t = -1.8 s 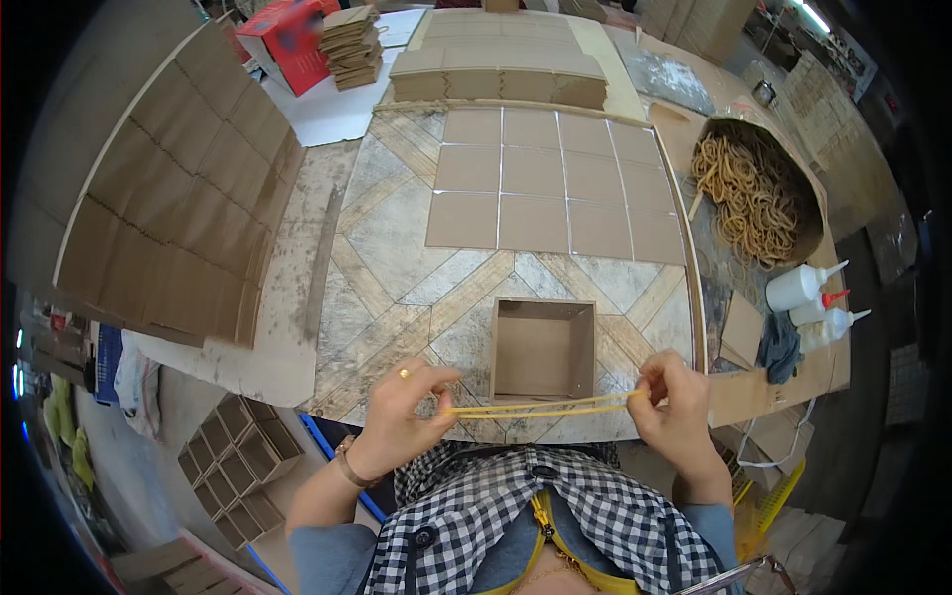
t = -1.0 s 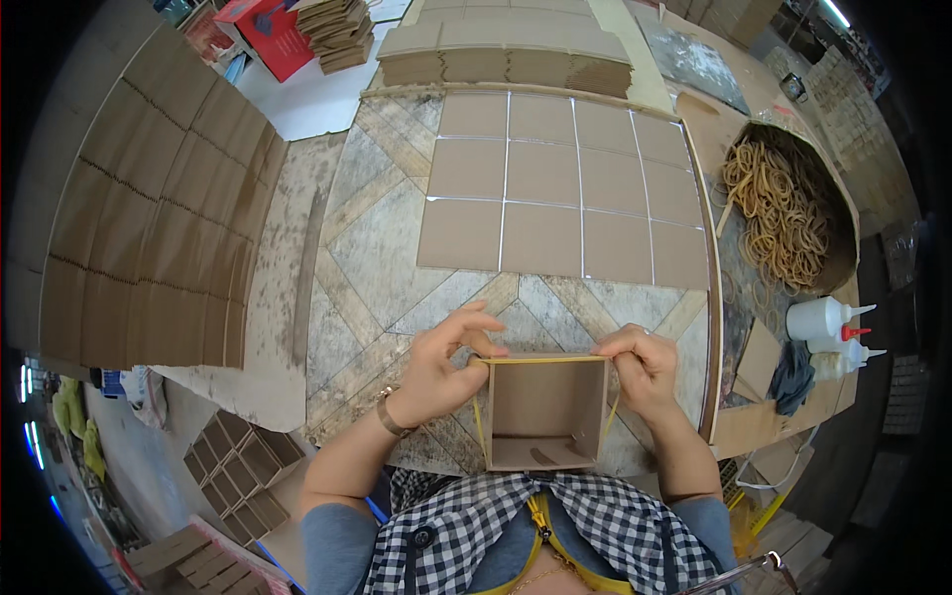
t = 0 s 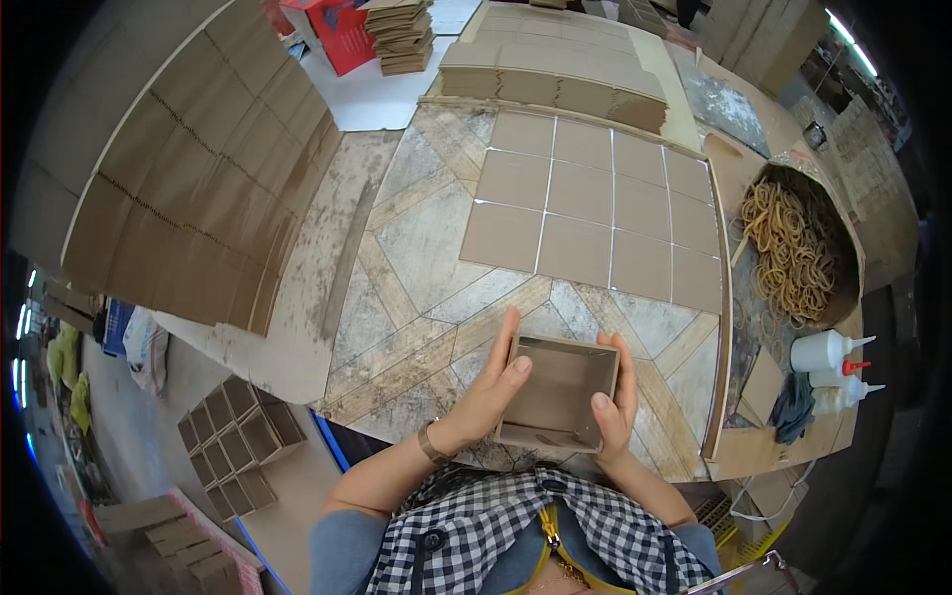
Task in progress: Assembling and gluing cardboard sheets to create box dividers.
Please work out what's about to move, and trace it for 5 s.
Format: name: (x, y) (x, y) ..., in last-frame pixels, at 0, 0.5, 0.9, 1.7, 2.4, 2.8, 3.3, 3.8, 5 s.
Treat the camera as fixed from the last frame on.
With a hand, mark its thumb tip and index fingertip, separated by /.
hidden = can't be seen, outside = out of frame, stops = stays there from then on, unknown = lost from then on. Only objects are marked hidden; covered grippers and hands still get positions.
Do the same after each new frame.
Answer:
open cardboard box: (556, 393) (391, 459) (260, 498) (267, 487) (267, 483) (265, 483) (265, 476) (261, 488) (261, 488)
yellow rubber band: (470, 408) (381, 444) hidden hidden hidden hidden hidden hidden hidden
left hand: (526, 365)/(506, 313) (415, 473)/(405, 441) (278, 491)/(270, 485) (283, 470)/(276, 466) (282, 471)/(274, 465) (277, 468)/(270, 461) (282, 466)/(271, 459) (286, 374)/(273, 359) (476, 223)/(487, 216)
right hand: (600, 401)/(616, 341) (404, 447)/(392, 424) (501, 399)/(500, 394) (542, 399)/(544, 397) (542, 402)/(544, 394) (539, 400)/(544, 388) (541, 404)/(542, 400) (669, 390)/(669, 382) (740, 416)/(768, 365)

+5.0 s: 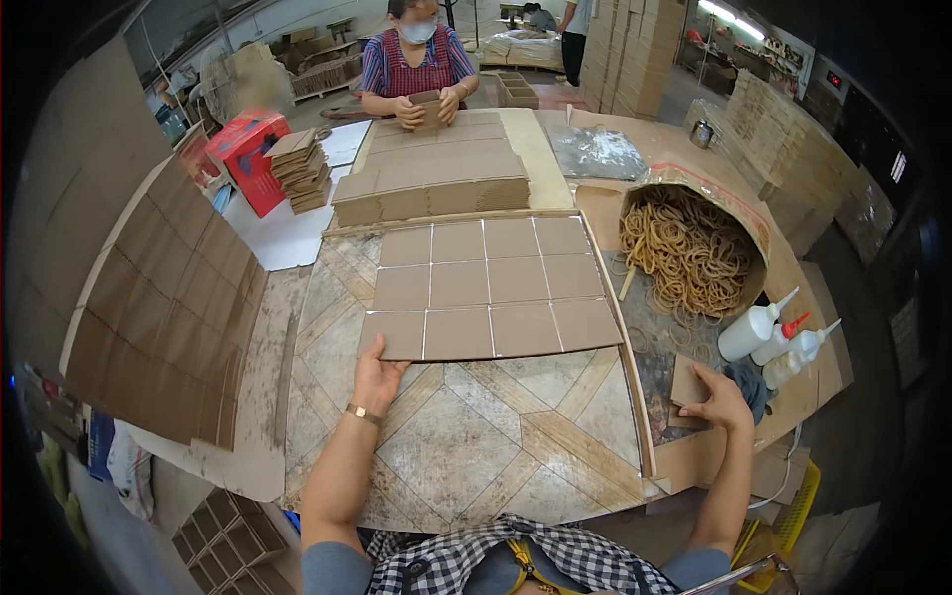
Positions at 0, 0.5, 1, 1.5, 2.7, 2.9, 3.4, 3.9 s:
four-panel cardboard box strip: (491, 330) (429, 506) (450, 501) (440, 509) (431, 519) (442, 507) (498, 508) (510, 410)
cardboard square: (692, 384) (689, 386) (637, 342) (365, 495) (351, 501) (365, 497) (418, 482) (461, 398)
left hand: (377, 333)/(388, 325) (312, 515)/(320, 502) (339, 528)/(345, 514) (353, 526)/(351, 514) (385, 538)/(354, 503) (382, 536)/(355, 498) (386, 519)/(374, 483) (448, 443)/(433, 400)
right hand: (682, 423)/(696, 366) (698, 416)/(701, 360) (668, 349)/(661, 336) (437, 491)/(419, 482) (412, 489)/(399, 482) (400, 490)/(394, 471) (569, 531)/(564, 527) (534, 451)/(542, 432)

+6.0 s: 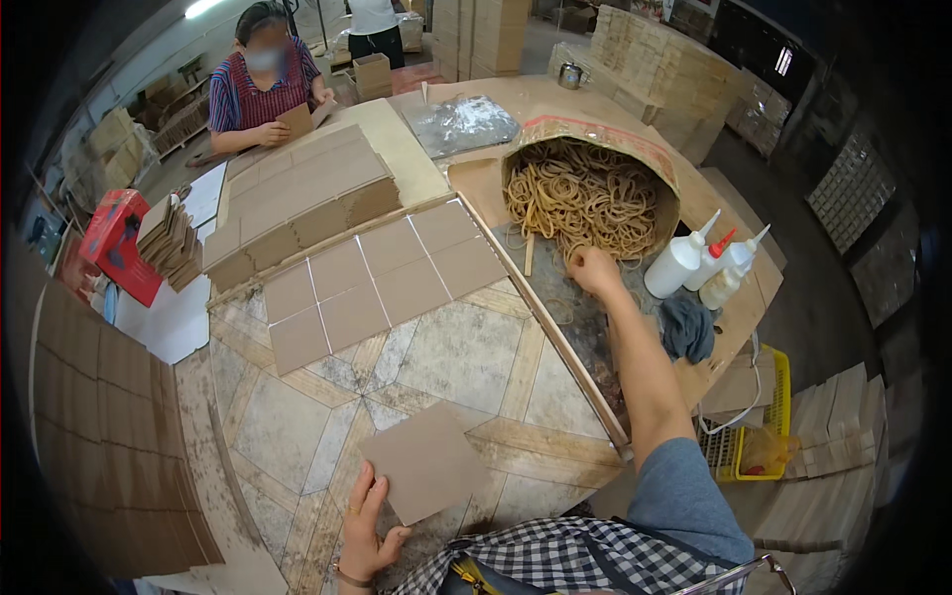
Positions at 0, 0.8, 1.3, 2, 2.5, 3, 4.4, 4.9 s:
cardboard square: hidden hidden hidden hidden hidden hidden (431, 448) (406, 465)
yellow rubber band: (573, 259) (460, 299) (362, 433) (404, 415) (419, 412) (439, 375) (388, 467) (391, 409)
left hand: (412, 525)/(381, 477) (385, 492)/(372, 461) (361, 462)/(339, 433) (327, 451)/(326, 452) (374, 436)/(369, 437) (397, 434)/(394, 426) (399, 491)/(367, 422) (358, 471)/(352, 453)
right hand: (574, 266)/(576, 265) (466, 285)/(465, 284) (360, 454)/(364, 447) (489, 353)/(482, 348) (475, 373)/(472, 368) (471, 386)/(460, 377) (496, 468)/(458, 405) (437, 394)/(445, 403)

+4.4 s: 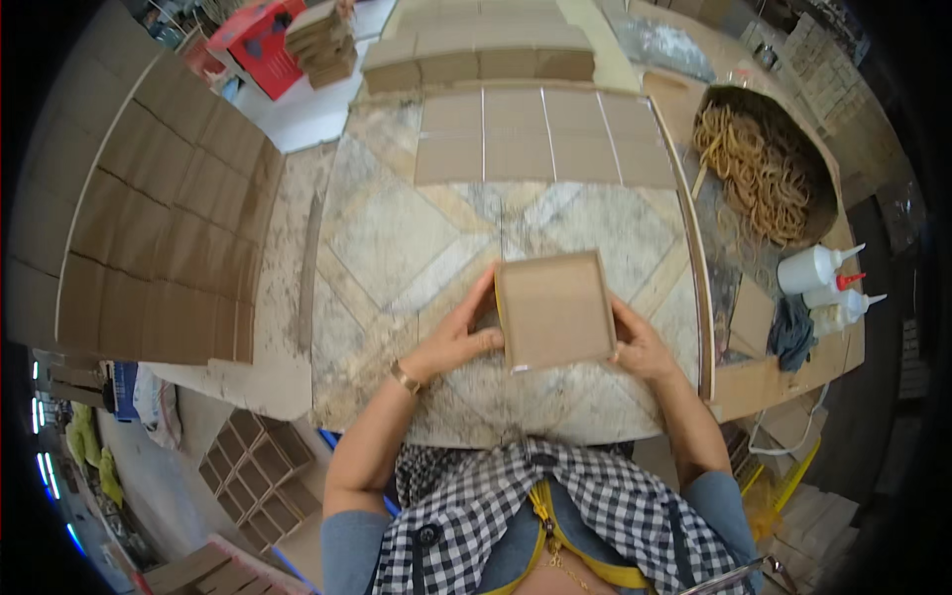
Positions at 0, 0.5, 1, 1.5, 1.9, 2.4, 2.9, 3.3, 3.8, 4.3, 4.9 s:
four-panel cardboard box strip: (555, 311) (524, 324) (533, 332) (348, 377) (339, 402) (424, 374) (480, 387) (489, 372) (524, 379) (541, 376) (509, 322)
cardboard square: (553, 309) (516, 319) hidden hidden hidden hidden hidden hidden hidden hidden hidden
yellow rubber band: (500, 312) (528, 255) (562, 283) (378, 350) (370, 370) (475, 340) (543, 348) (542, 368) (576, 357) (586, 362) (562, 342)
blue-grey cloth: (790, 332) (790, 332) (787, 307) (624, 405) (457, 381) (678, 350) (679, 444) (654, 369) (654, 365) (608, 330) (704, 417)
left hand: (506, 339)/(496, 259) (464, 305)/(459, 287) (476, 338)/(473, 328) (322, 408)/(318, 387) (309, 437)/(304, 414) (375, 376)/(385, 367) (424, 377)/(430, 378) (438, 372)/(441, 361) (468, 360)/(473, 346) (496, 342)/(491, 346) (446, 307)/(437, 312)
right hand: (609, 357)/(592, 282) (585, 258)/(582, 273) (773, 316)/(793, 305) (648, 408)/(664, 386) (439, 429)/(419, 399) (678, 364)/(691, 341) (695, 433)/(701, 429) (644, 379)/(664, 355) (652, 359)/(652, 330) (609, 339)/(599, 310) (719, 413)/(716, 404)

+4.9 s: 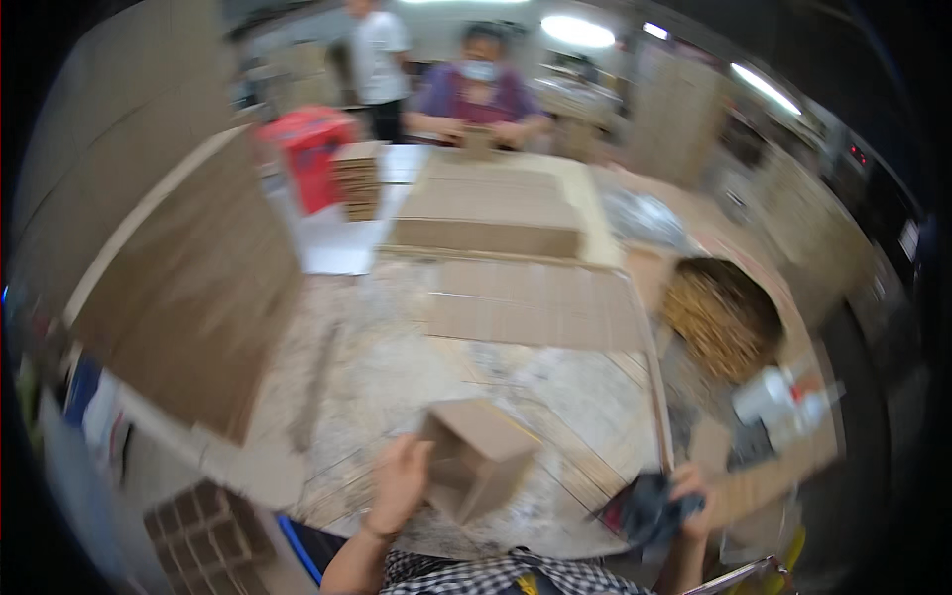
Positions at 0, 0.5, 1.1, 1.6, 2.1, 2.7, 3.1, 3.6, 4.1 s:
four-panel cardboard box strip: (476, 458) (483, 450) (483, 450) (483, 450) (483, 450) (452, 211) (420, 217) (418, 236) (313, 447)
cardboard square: hidden hidden hidden (477, 458) (477, 458) hidden hidden hidden (322, 457)
yellow rubber band: (521, 475) (458, 444) hidden hidden hidden (453, 254) (421, 258) (417, 280) (379, 437)
blue-grey cloth: (652, 510) hidden hidden (735, 434) stops
left hand: (421, 446)/(412, 450) (349, 558)/(338, 538) (337, 585)/(315, 579) (382, 567)/(370, 553) (399, 552)/(376, 537) (436, 237)/(428, 217) (407, 238)/(402, 215) (402, 261)/(397, 240) (317, 498)/(311, 494)
right hand: (667, 506)/(664, 501) (721, 408)/(724, 402) (639, 423)/(636, 408) (544, 502)/(542, 496) (526, 517)/(521, 510) (526, 514)/(521, 508) (518, 521)/(515, 509) (526, 513)/(519, 510) (548, 506)/(545, 503)

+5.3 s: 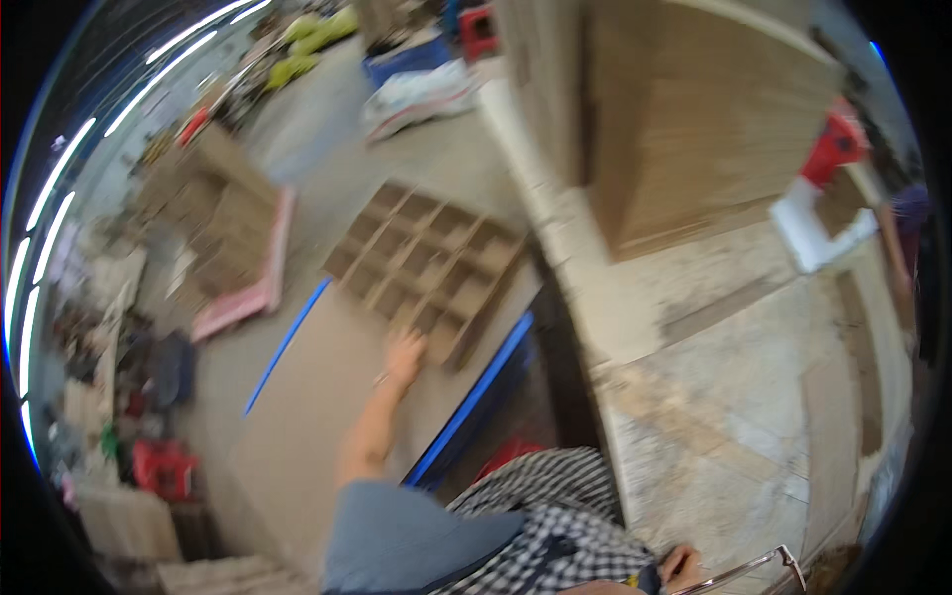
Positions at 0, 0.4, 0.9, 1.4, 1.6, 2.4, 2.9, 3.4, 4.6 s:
four-panel cardboard box strip: (437, 330) hidden hidden hidden (465, 350) stops
four-panel cardboard box strip: (821, 447) (821, 447) (821, 447) (821, 449) (819, 453) (818, 445) (688, 501) (648, 515) (657, 528)
cardboard square: outside outside outside outside outside outside (775, 567) (690, 499) (678, 484)
left hand: (419, 350)/(424, 341) (409, 358)/(412, 339) (681, 342)/(699, 333) (789, 383)/(796, 368) (785, 390)/(784, 386) (809, 357)/(808, 363) (629, 394)/(639, 393) (586, 448)/(593, 441) (621, 498)/(646, 464)
right hand: (683, 544)/(684, 543) (667, 540)/(669, 538) (724, 589)/(728, 585) outside outside outside (768, 586)/(778, 581) (695, 529)/(702, 515) (689, 507)/(695, 496)

